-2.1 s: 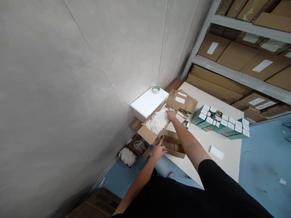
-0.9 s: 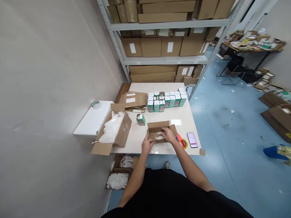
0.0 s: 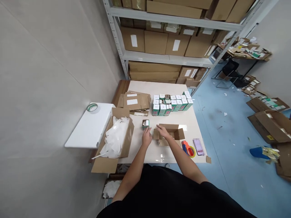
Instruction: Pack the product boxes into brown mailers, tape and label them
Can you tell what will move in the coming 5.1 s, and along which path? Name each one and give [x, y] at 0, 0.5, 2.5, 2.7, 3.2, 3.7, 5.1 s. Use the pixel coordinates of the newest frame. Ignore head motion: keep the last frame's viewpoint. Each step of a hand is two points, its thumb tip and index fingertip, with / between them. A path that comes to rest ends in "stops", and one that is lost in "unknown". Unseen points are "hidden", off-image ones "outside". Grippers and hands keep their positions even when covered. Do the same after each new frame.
small brown cardboard mailer box: [169, 134] [169, 134] [169, 134] [168, 135] [168, 137] [170, 137] [142, 143]
green and white product box: [146, 125] [142, 124] [171, 132] [168, 135] [167, 135] [168, 138] [156, 135]
left hand: [150, 134]/[151, 127] [142, 125]/[138, 121] [163, 143]/[163, 138] [163, 145]/[163, 142] [162, 146]/[163, 144] [164, 145]/[164, 144] [141, 150]/[142, 149]
right hand: [156, 127]/[155, 125] [145, 124]/[143, 124] [177, 136]/[178, 128] [174, 139]/[172, 130] [176, 140]/[174, 131] [179, 141]/[179, 130] [127, 122]/[125, 121]

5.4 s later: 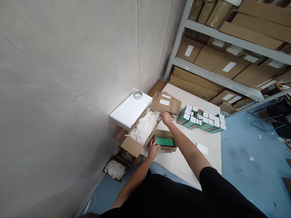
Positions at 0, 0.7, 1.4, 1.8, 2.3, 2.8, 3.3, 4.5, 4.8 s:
small brown cardboard mailer box: [164, 141] [168, 141] [185, 148] [187, 148] [185, 151] [184, 149] [185, 149] [182, 150] [183, 151]
white packing paper piece: [158, 115] [167, 117] [203, 150] [189, 149] [189, 150] [189, 150] [189, 150] hidden hidden
left hand: [159, 148]/[161, 148] [163, 148]/[164, 148] [181, 154]/[181, 154] [180, 151]/[181, 152] [176, 151]/[176, 142] [177, 155]/[177, 147] [179, 148]/[182, 139] [182, 155]/[183, 149] [185, 157]/[184, 149]
right hand: [160, 115]/[158, 115] [173, 118]/[170, 118] [205, 148]/[204, 144] [190, 155]/[190, 155] [199, 161]/[204, 158] [189, 162]/[192, 155] [193, 156]/[197, 155] [198, 173]/[199, 169] [196, 170]/[198, 168]

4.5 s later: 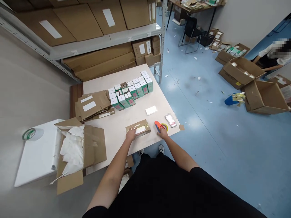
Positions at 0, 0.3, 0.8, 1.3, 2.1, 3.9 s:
small brown cardboard mailer box: [138, 129] [139, 129] [139, 130] [137, 132] [133, 136] [139, 132]
orange and blue tape dispenser: [161, 127] [161, 127] [147, 123] [138, 130] stops
left hand: [137, 134]/[136, 128] [139, 134]/[137, 128] [139, 135]/[138, 128] [134, 130]/[133, 127] [130, 124]/[131, 124] [128, 136]/[126, 134]
right hand: [158, 133]/[159, 128] [157, 132]/[160, 128] [147, 129]/[148, 124] [140, 136]/[139, 130] [138, 130]/[138, 128] [137, 131]/[142, 129]

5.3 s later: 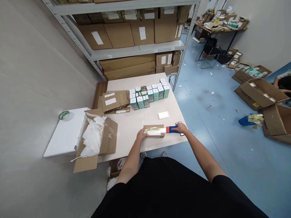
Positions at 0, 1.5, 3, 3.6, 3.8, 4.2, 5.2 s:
small brown cardboard mailer box: [154, 131] [138, 132] hidden [141, 134] [143, 133] [144, 132] [148, 130]
orange and blue tape dispenser: [172, 130] [136, 130] [151, 128] [138, 131] [140, 130] [155, 128] [163, 127]
left hand: [148, 135]/[146, 127] [132, 127]/[135, 129] unknown
right hand: [172, 129]/[176, 130] [136, 129]/[142, 129] [150, 128]/[155, 129] [138, 130]/[143, 128] [140, 130]/[146, 128] [155, 128]/[160, 127] [163, 127]/[168, 127]

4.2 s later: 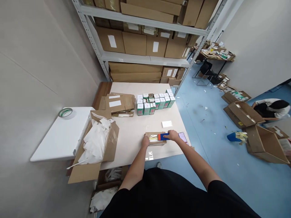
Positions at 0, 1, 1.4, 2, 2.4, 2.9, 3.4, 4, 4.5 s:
small brown cardboard mailer box: [149, 139] [153, 138] [145, 137] [150, 138] [152, 136] [152, 136] [152, 136] [153, 136] [154, 132]
orange and blue tape dispenser: [163, 137] [171, 136] [151, 134] [151, 133] [172, 134] [169, 135] [170, 137] [173, 138] [173, 138]
right hand: [163, 136]/[168, 136] [171, 136]/[175, 137] [151, 132]/[156, 133] [150, 132]/[154, 129] [172, 133]/[177, 134] [168, 135]/[172, 135] [172, 140]/[171, 137] [162, 136]/[161, 134] [162, 128]/[160, 130]

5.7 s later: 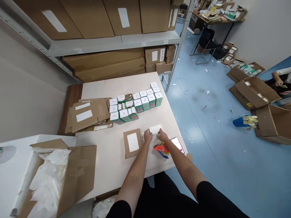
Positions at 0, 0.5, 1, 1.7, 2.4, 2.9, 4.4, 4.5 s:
white shipping label: [155, 130] [155, 130] [154, 128] [146, 130] [125, 130] [146, 126] [145, 135] [146, 134]
white label sheet: hidden hidden hidden [157, 144] [160, 156] stops
left hand: [151, 133]/[150, 129] [152, 132]/[149, 128] [154, 131]/[150, 127] [143, 132]/[144, 131] [122, 134]/[120, 131] [149, 139]/[146, 135] [147, 145]/[142, 138] [151, 148]/[150, 143]
right hand: [159, 136]/[158, 133] [159, 136]/[156, 133] [158, 130]/[158, 130] [155, 134]/[156, 134] [160, 130]/[157, 127] [153, 139]/[155, 140] [151, 146]/[151, 146] [151, 147]/[151, 146]

